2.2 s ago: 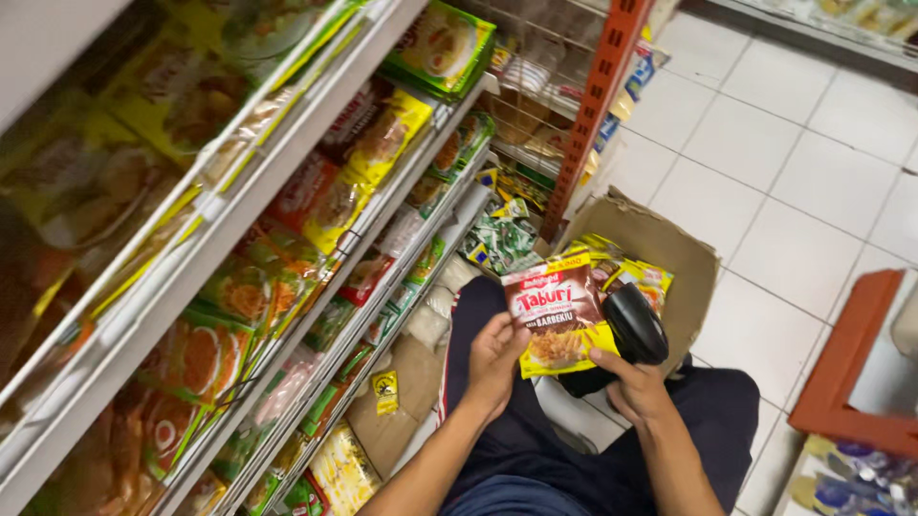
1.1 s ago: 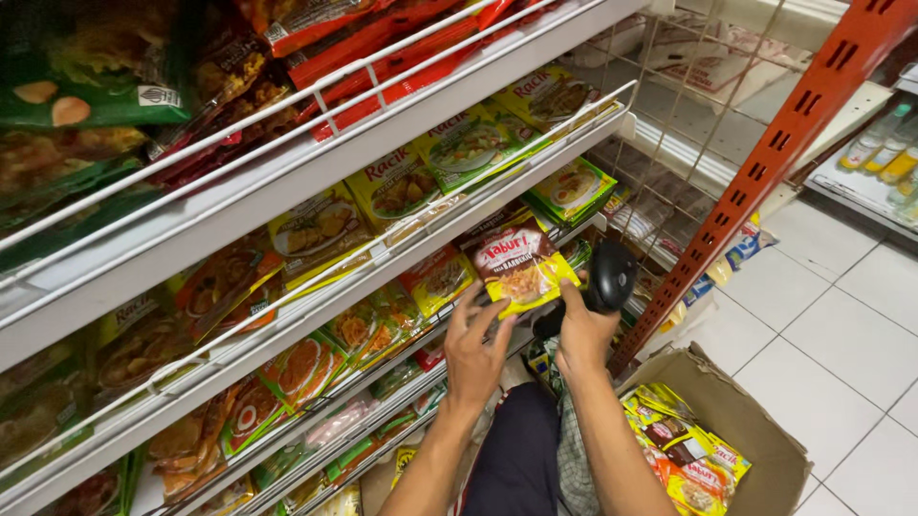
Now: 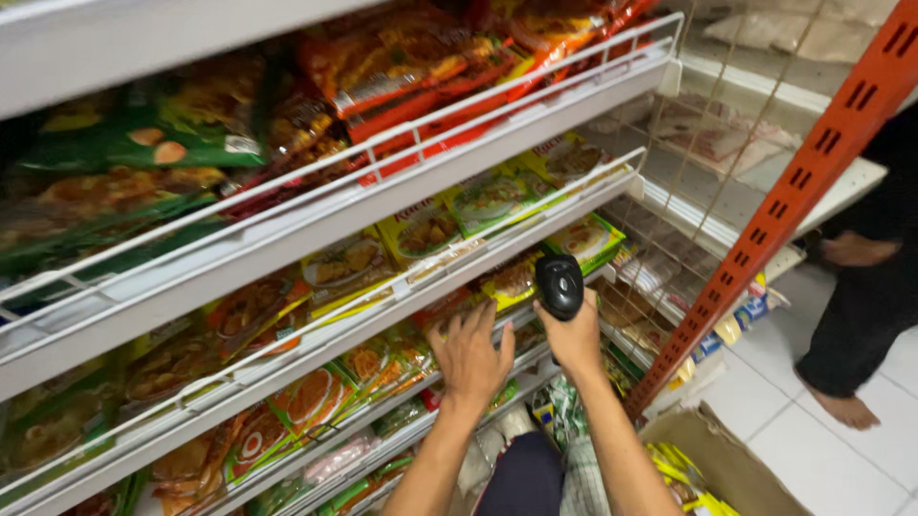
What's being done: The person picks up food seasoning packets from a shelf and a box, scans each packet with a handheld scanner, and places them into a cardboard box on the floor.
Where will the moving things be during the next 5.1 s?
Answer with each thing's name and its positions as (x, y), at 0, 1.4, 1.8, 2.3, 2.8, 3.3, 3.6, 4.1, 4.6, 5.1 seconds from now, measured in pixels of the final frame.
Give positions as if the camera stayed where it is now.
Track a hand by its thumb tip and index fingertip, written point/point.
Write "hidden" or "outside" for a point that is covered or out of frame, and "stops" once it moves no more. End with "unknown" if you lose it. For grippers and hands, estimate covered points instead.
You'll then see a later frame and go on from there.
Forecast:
black handheld barcode scanner: (559, 287) (697, 515) (702, 501) outside outside outside outside outside outside outside
brown and yellow Taburi seasoning packet: hidden (677, 464) (678, 467) (676, 515) outside outside outside outside outside (625, 489)
left hand: (508, 325)/(491, 301) outside/(663, 480) outside/(660, 475) outside/(673, 475) outside outside outside outside outside (605, 493)/(613, 480)
right hand: (534, 301)/(554, 288) (680, 509)/(680, 506) (685, 491)/(682, 496) outside/(701, 508) outside outside outside outside outside outside

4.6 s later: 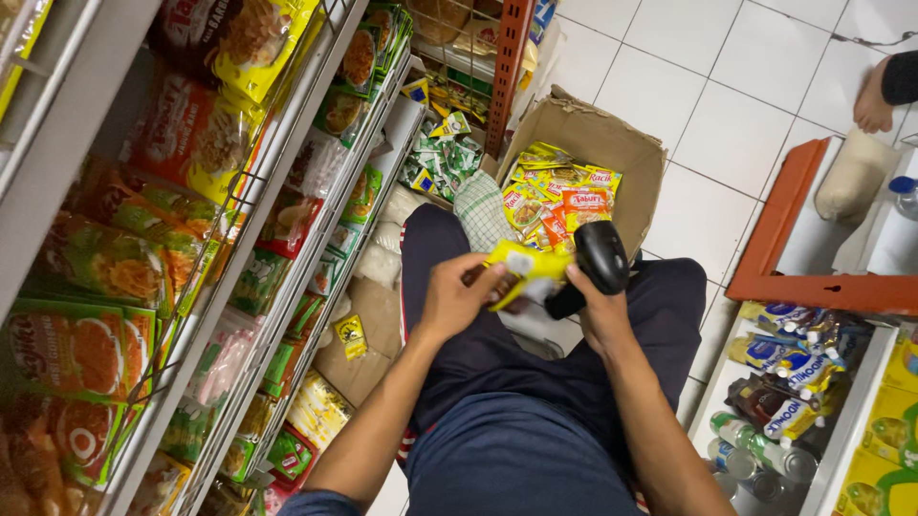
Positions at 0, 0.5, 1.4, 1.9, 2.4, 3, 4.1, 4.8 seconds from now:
black handheld barcode scanner: (598, 259) (524, 286) (515, 236) (519, 226) (498, 239) (515, 250) (549, 189) (537, 268)
brown and yellow Taburi seasoning packet: (526, 272) (485, 238) (440, 268) (425, 250) (450, 250) (446, 253) (431, 219) (459, 258)
green and white checked cloth: (482, 211) (482, 211) (477, 215) (476, 220) (481, 207) (480, 244) (481, 192) (506, 298)
left hand: (500, 269)/(504, 268) (467, 254)/(471, 238) (414, 254)/(424, 246) (395, 251)/(414, 245) (448, 265)/(466, 263) (424, 259)/(445, 250) (389, 237)/(408, 220) (452, 273)/(451, 260)
right hand: (570, 273)/(579, 252) (502, 316)/(507, 314) (499, 248)/(504, 253) (502, 240)/(504, 237) (480, 266)/(490, 242) (489, 274)/(501, 255) (517, 211)/(529, 201) (522, 276)/(523, 274)

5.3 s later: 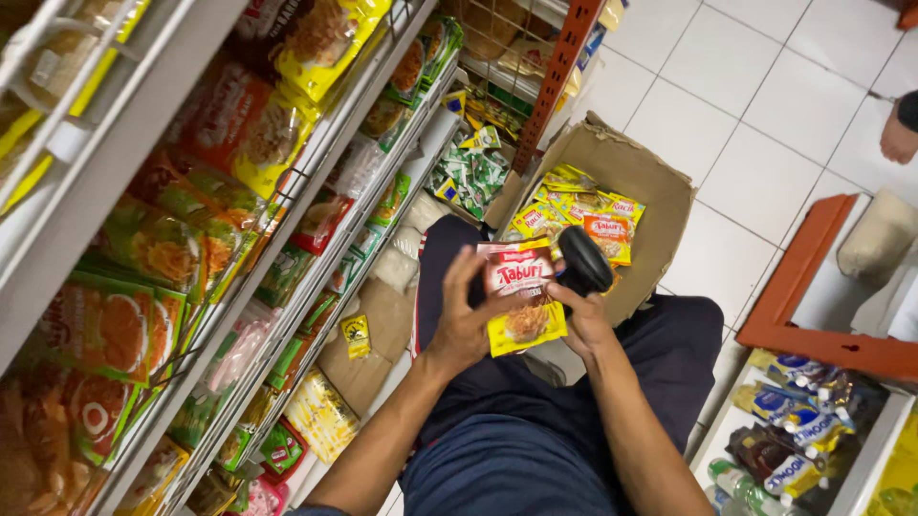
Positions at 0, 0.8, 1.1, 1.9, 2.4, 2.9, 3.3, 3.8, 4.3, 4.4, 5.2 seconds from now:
black handheld barcode scanner: (584, 261) (546, 257) (546, 263) (492, 170) (448, 73) (384, 64) (438, 114) (577, 295) (596, 278) (585, 275) (537, 253)
brown and yellow Taburi seasoning packet: (521, 295) (463, 276) (464, 271) (377, 173) (326, 101) (289, 81) (323, 64) stops
green and white checked cloth: hidden hidden hidden (479, 342) (479, 342) (479, 342) (479, 342) (528, 261) (511, 262) (517, 285) (512, 280)
left hand: (510, 306)/(522, 295) (433, 278)/(429, 269) (439, 313)/(415, 268) (362, 244)/(290, 218) (324, 190)/(295, 170) (297, 157)/(284, 142) (379, 179)/(359, 149) (549, 306)/(557, 281) (537, 296)/(541, 277) (527, 287)/(531, 268) (515, 284)/(517, 263)
right hand: (550, 287)/(557, 266) (514, 287)/(525, 260) (505, 294)/(518, 262) (442, 204)/(458, 169) (394, 108)/(413, 79) (349, 103)/(359, 89) (400, 140)/(412, 116) (557, 301)/(559, 295) (580, 270)/(575, 273) (572, 275)/(567, 275) (522, 257)/(525, 258)

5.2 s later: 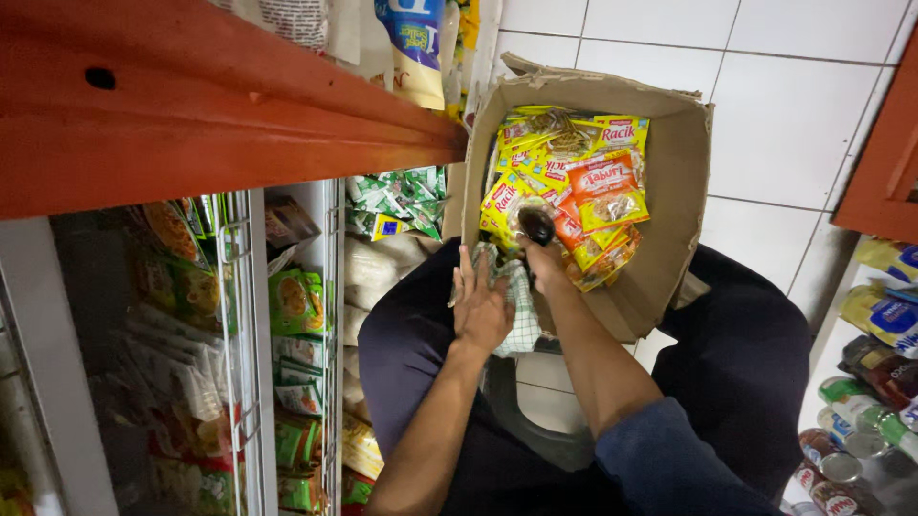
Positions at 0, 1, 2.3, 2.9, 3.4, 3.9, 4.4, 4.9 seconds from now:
black handheld barcode scanner: (535, 225) (583, 280) (673, 419) (647, 420) (561, 476) (620, 444) (709, 409) (611, 403)
green and white checked cloth: (505, 298) (525, 306) hidden hidden hidden hidden hidden hidden
bunch of yellow and green Racik seasoning packets: (512, 208) (552, 286) outside outside (504, 511) outside (495, 511) (481, 515)
left hand: (509, 305)/(504, 276) (521, 280)/(530, 274) (532, 435)/(539, 391) (529, 431)/(496, 377) (526, 434)/(492, 393) (509, 451)/(467, 402) (426, 404)/(451, 373) (478, 406)/(497, 381)
right hand: (518, 238)/(523, 234) (567, 309)/(581, 278) (604, 442)/(617, 389) (594, 434)/(609, 413) (539, 514)/(549, 486) (569, 471)/(599, 445) (636, 422)/(660, 389) (577, 439)/(586, 402)

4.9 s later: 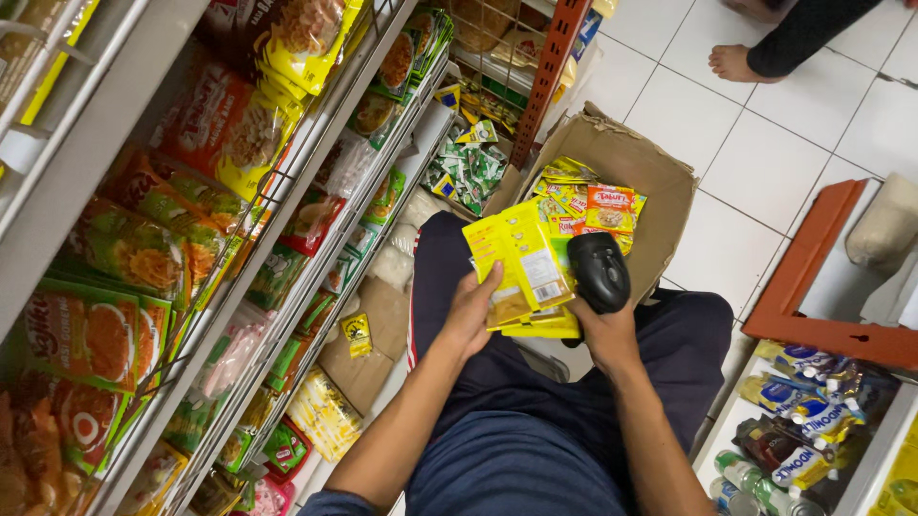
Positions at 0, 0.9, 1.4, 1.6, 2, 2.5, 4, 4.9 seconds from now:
black handheld barcode scanner: (598, 272) (587, 280) (666, 275) (658, 269) (597, 275) (534, 309) (635, 272) (624, 280)
bunch of yellow and green Racik seasoning packets: (522, 268) (495, 267) (514, 263) (516, 271) (510, 272) (469, 255) (526, 263) (544, 275)
left hand: (499, 267)/(513, 261) (490, 269)/(489, 256) (476, 263)/(480, 252) (489, 272)/(490, 257) (505, 275)/(504, 259) (471, 261)/(467, 252) (471, 256)/(481, 243) (511, 282)/(514, 267)
right hand: (568, 298)/(579, 274) (549, 303)/(566, 292) (614, 283)/(638, 257) (609, 283)/(632, 254) (565, 294)/(573, 271) (518, 337)/(526, 319) (593, 291)/(606, 268) (585, 299)/(596, 270)

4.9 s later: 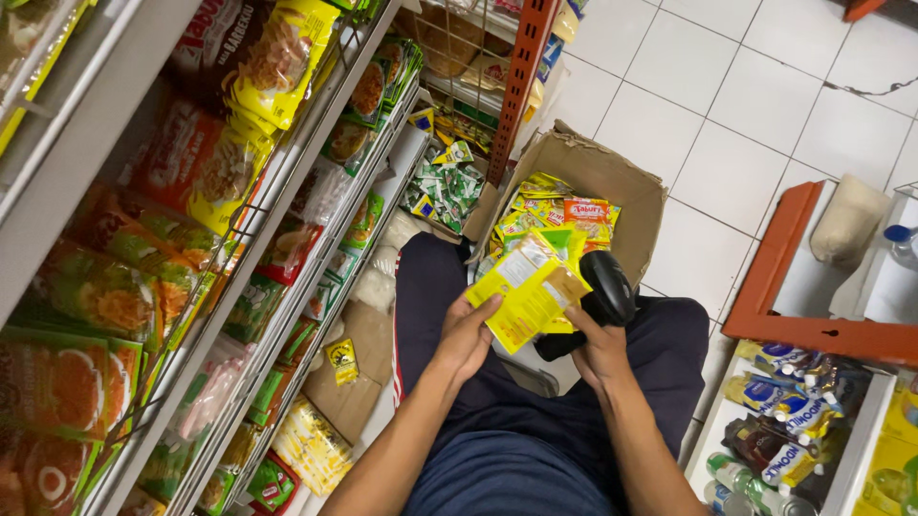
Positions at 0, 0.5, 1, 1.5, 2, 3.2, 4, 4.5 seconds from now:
black handheld barcode scanner: (605, 290) (663, 280) (570, 272) (591, 280) (606, 278) (596, 259) (504, 291) (515, 237)
bunch of yellow and green Racik seasoning packets: (528, 288) (527, 277) (524, 325) (526, 278) (536, 286) (522, 319) (469, 367) (422, 327)
left hand: (496, 297)/(499, 282) (455, 279)/(459, 266) (501, 298)/(513, 288) (503, 317)/(520, 309) (530, 347)/(556, 324) (488, 315)/(496, 310) (459, 371)/(453, 350) (382, 333)/(395, 330)
right hand: (569, 310)/(578, 281) (630, 301)/(612, 280) (556, 312)/(557, 282) (582, 287)/(573, 275) (577, 301)/(573, 264) (558, 293)/(558, 262) (502, 334)/(494, 298) (478, 283)/(478, 245)

